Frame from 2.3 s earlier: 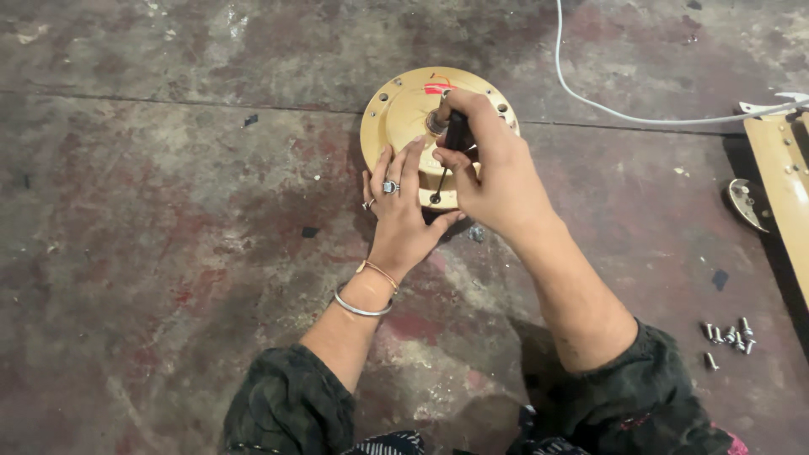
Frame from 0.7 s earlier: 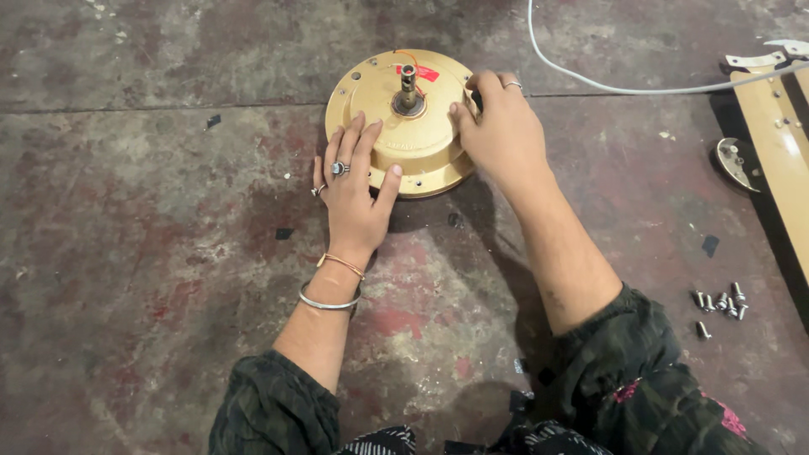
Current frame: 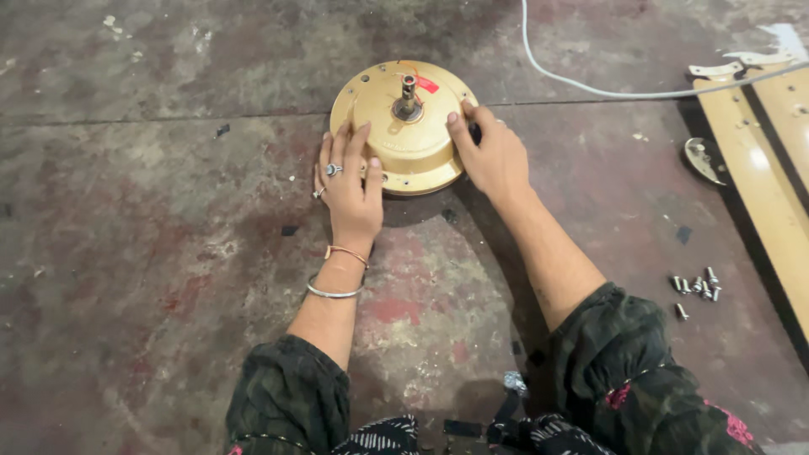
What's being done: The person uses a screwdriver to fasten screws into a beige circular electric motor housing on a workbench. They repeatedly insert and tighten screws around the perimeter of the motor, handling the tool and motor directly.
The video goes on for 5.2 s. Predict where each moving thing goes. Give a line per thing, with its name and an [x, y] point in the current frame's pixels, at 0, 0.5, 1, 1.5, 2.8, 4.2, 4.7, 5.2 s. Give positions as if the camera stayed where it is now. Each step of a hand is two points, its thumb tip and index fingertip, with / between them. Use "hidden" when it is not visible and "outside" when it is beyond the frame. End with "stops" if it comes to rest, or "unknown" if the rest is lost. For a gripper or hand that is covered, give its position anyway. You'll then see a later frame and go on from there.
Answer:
black-handled screwdriver: [474, 130] [471, 174] [463, 184] [449, 185] [462, 187] stops
left hand: [374, 162]/[364, 128] [356, 159]/[343, 130] [371, 160]/[349, 127] [379, 157]/[357, 122] [679, 268]/[683, 273] [439, 172]/[437, 162] [431, 171]/[431, 136] [434, 177]/[431, 144]
right hand: [453, 119]/[466, 108] [452, 172]/[470, 135] [452, 185]/[466, 158] [429, 183]/[453, 145] [436, 183]/[473, 130] [431, 185]/[472, 136] stops

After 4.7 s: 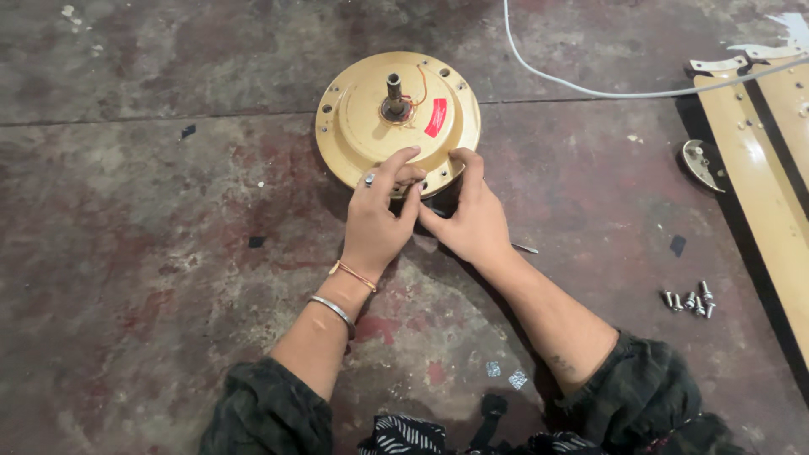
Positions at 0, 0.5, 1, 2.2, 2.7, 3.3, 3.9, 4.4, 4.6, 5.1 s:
black-handled screwdriver: [445, 205] [448, 202] [450, 205] [463, 140] [465, 139] [456, 141] [447, 136] [439, 137] [450, 133] [452, 134]
left hand: [416, 186]/[415, 150] [419, 193]/[414, 159] [417, 197]/[414, 162] [443, 201]/[388, 140] stops
right hand: [414, 201]/[458, 149] [417, 201]/[459, 149] [417, 202]/[459, 152] [507, 79]/[479, 94] [505, 108]/[479, 105] [494, 112]/[467, 109] [452, 103]/[444, 60] [437, 121]/[429, 60] [431, 114]/[461, 71] [461, 91]/[476, 69]

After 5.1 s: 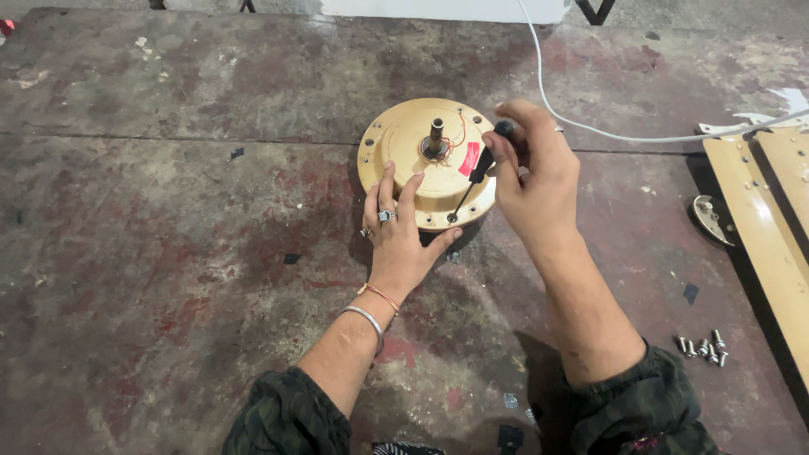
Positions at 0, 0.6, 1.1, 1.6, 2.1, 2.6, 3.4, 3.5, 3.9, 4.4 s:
black-handled screwdriver: [479, 171] [476, 171] [473, 174] [474, 177] [466, 175] [469, 174] [465, 174] [463, 176] [467, 173] [475, 172]
right hand: [490, 134]/[504, 117] [485, 141]/[503, 124] [473, 148]/[488, 124] [469, 154]/[486, 132] [470, 155]/[465, 122] [471, 159]/[469, 128] [462, 163]/[456, 123] [462, 164]/[454, 126] [460, 158]/[471, 126] [480, 137]/[482, 115]

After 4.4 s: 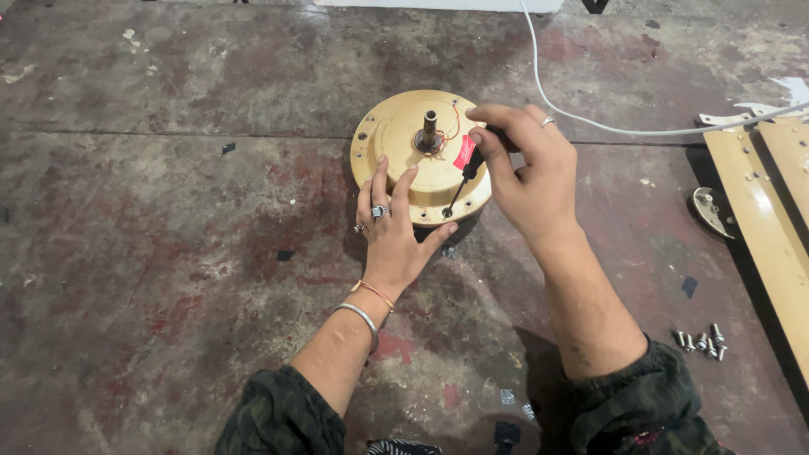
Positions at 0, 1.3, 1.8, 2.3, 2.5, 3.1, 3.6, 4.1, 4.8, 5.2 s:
black-handled screwdriver: [471, 167] [457, 177] [476, 164] [443, 183] [455, 172] [473, 167] stops
left hand: [456, 228]/[411, 170] [457, 229]/[412, 168] [454, 231]/[411, 171] [459, 229]/[380, 158] [455, 235]/[380, 159] [452, 230]/[381, 163] [451, 239]/[446, 184] stops
right hand: [476, 131]/[478, 108] [452, 182]/[434, 140] [455, 165]/[469, 92] [441, 188]/[418, 154] [464, 175]/[446, 125] [484, 153]/[470, 116] [469, 146]/[475, 114] [462, 146]/[472, 111] [474, 153]/[472, 99] [468, 156]/[473, 91]

